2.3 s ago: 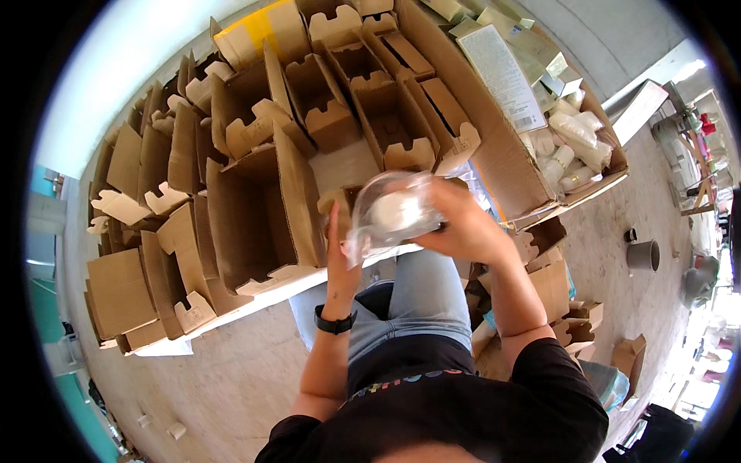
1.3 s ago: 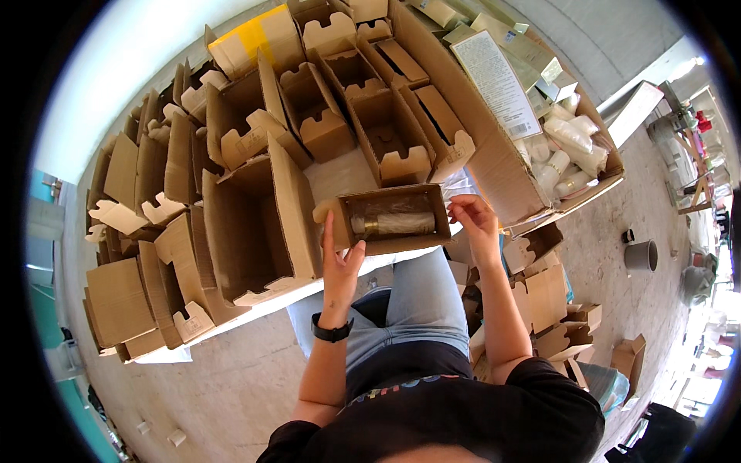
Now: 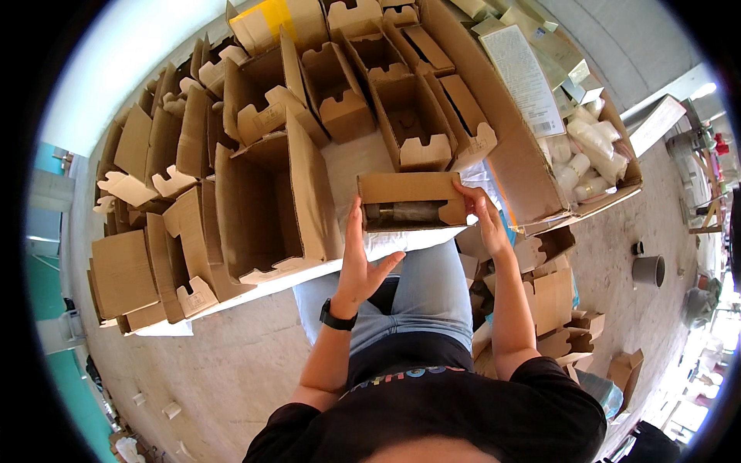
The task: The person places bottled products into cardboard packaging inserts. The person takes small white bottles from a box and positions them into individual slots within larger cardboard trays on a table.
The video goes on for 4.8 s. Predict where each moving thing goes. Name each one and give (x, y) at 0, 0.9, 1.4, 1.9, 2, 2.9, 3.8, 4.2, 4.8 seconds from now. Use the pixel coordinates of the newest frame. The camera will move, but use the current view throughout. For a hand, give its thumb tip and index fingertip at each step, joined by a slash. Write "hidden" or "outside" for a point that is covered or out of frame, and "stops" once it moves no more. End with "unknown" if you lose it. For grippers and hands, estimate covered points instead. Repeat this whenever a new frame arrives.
small brown cardboard box: (411, 201) (403, 203) (407, 218) (495, 136) (499, 84) (431, 9) (416, 7) (440, 29) (440, 29)
small brown cardboard box: hidden outside outside outside outside outside outside outside (422, 219)
left hand: (400, 250)/(354, 201) (380, 222)/(345, 198) (383, 250)/(351, 219) (326, 264)/(328, 241) (326, 260)/(329, 234) (341, 12)/outside outside outside (362, 254)/(388, 215)
right hand: (480, 197)/(456, 187) (433, 230)/(440, 181) (442, 246)/(424, 193) (524, 204)/(543, 126) (523, 164)/(559, 96) (424, 26)/(459, 10) (406, 36)/(439, 9) (493, 72)/(507, 54) (499, 216)/(473, 189)

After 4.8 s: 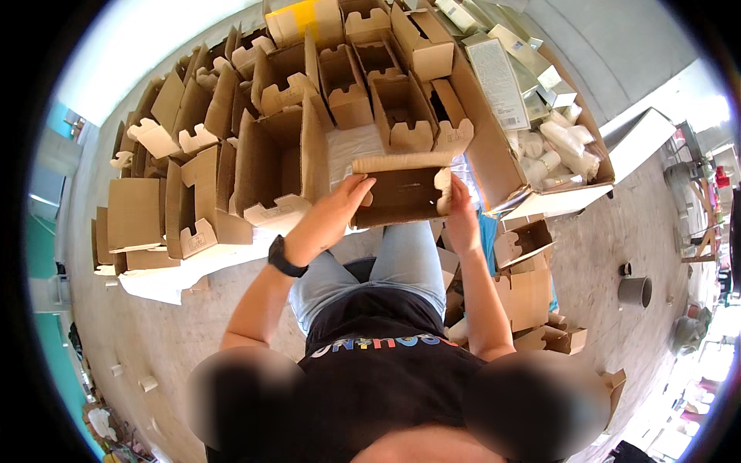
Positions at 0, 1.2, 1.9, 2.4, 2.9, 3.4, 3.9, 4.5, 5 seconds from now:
small brown cardboard box: (401, 192) (392, 179) (391, 186) (389, 183) (389, 186) (390, 185) (388, 187) (388, 188) (390, 176)
white bottle with gold band: hidden hidden hidden hidden hidden hidden (538, 158) (421, 147) (357, 178)
large silver product carton: (498, 83) (498, 83) (498, 83) (498, 83) (495, 55) (483, 55) stops
left hand: (346, 214)/(370, 181) (348, 200)/(356, 192) (354, 216)/(361, 194) (356, 211)/(349, 188) (357, 215)/(354, 192) (357, 213)/(355, 191) (358, 212)/(350, 189) (361, 212)/(346, 188) (362, 211)/(338, 182)
right hand: (467, 194)/(448, 174) (447, 187)/(441, 188) (444, 188)/(438, 196) (528, 133)/(535, 131) (510, 88)/(533, 82) (525, 90)/(536, 102) (522, 138)/(535, 139) (431, 177)/(435, 141) (373, 187)/(380, 165)

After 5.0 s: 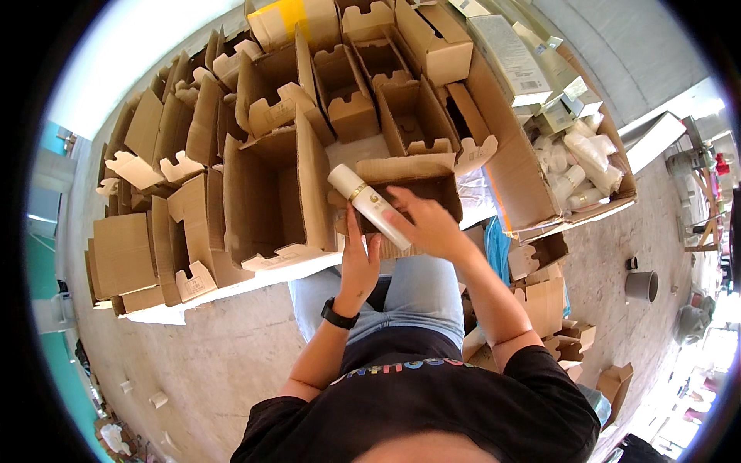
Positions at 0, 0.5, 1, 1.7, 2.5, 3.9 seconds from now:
small brown cardboard box: (405, 197) (404, 209) (408, 207) (409, 210) (408, 208) (412, 213)
white bottle with gold band: (370, 206) (405, 204) (412, 216) stops
left hand: (375, 238)/(347, 206) (376, 235)/(347, 206) (377, 236)/(345, 205) (385, 241)/(350, 207) (388, 247)/(359, 208) (389, 231)/(371, 204)
right hand: (389, 215)/(395, 187) (430, 221)/(420, 191) (463, 184)/(463, 173) (472, 204)/(457, 192) (454, 193)/(464, 166) (469, 193)/(469, 185)

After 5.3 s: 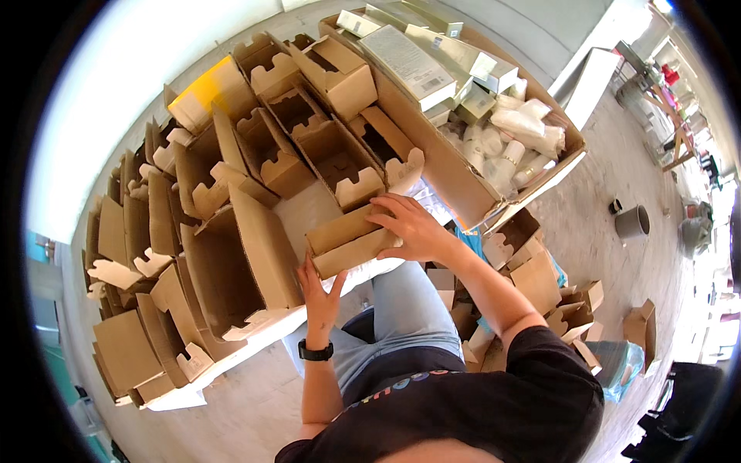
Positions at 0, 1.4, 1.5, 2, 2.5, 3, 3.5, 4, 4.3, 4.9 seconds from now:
small brown cardboard box: (351, 240) (413, 230) (452, 202) (490, 20) outside (285, 24) (314, 52) hidden hidden hidden
small brown cardboard box: hidden (305, 42) (306, 51) (304, 46) outside (116, 49) (132, 52) (157, 78) (301, 177) (344, 241)
left hand: (345, 273)/(308, 252) (291, 34)/(296, 33) (300, 44)/(305, 42) (320, 56)/(320, 51) outside (144, 15)/(125, 22) (137, 34)/(124, 46) unknown
right hand: (387, 252)/(373, 216) (471, 243)/(434, 182) (514, 221)/(488, 145) (532, 34)/(537, 19) outside (291, 26)/(296, 8) (308, 54)/(317, 44) outside (483, 122)/(446, 102) (398, 237)/(401, 214)

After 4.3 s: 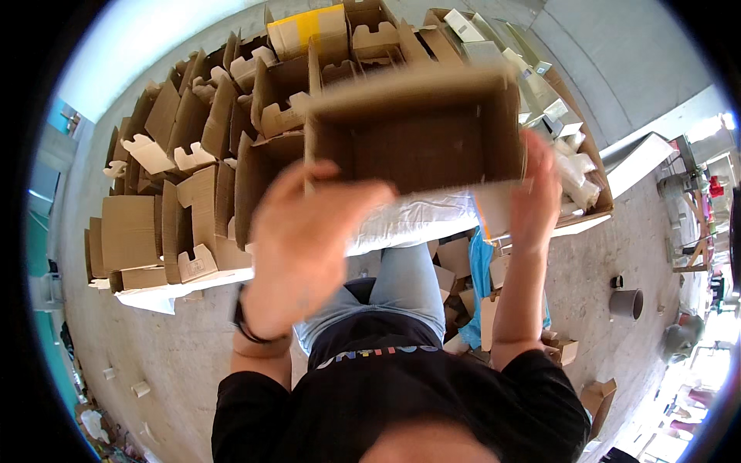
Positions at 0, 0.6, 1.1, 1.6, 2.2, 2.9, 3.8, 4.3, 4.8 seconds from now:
small brown cardboard box: (411, 133) (387, 205) (392, 208) (395, 214) (387, 214) stops
plastic-wrapped white bottle: hidden (545, 198) (545, 198) (545, 198) (545, 198) (537, 197) (548, 191) (536, 192) (572, 182)
left hand: (362, 219)/(374, 194) (358, 236)/(372, 223) (369, 241)/(365, 235) (364, 241)/(364, 232) (362, 244)/(339, 213) (362, 245)/(341, 214) (363, 244)/(342, 214) stops
right hand: (548, 156)/(525, 128) (434, 220)/(441, 203) (435, 218)/(434, 210) (444, 216)/(438, 214) (437, 222)/(433, 223) (538, 190)/(532, 167) (546, 181)/(552, 185) (531, 172)/(537, 181) (578, 182)/(568, 173)

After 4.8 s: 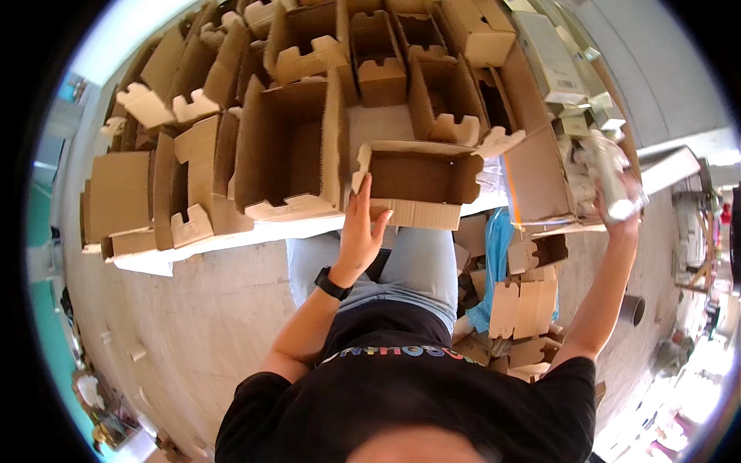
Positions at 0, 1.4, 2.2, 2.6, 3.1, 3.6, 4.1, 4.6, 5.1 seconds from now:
plastic-wrapped white bottle: (609, 176) (405, 186) (395, 174) (411, 182) stops
left hand: (389, 211)/(367, 174) (390, 210)/(362, 171) (393, 210)/(362, 170) (392, 209)/(361, 170) (391, 210)/(359, 170) (392, 211)/(359, 170) (393, 211)/(360, 170) (392, 213)/(361, 172) (392, 225)/(360, 182)
right hand: (617, 177)/(607, 165) (419, 197)/(414, 176) (405, 187)/(400, 169) (502, 199)/(500, 192) (463, 183)/(470, 169) (461, 184)/(472, 168) (461, 186)/(474, 157) (469, 173)/(472, 160) (467, 174)/(473, 161)

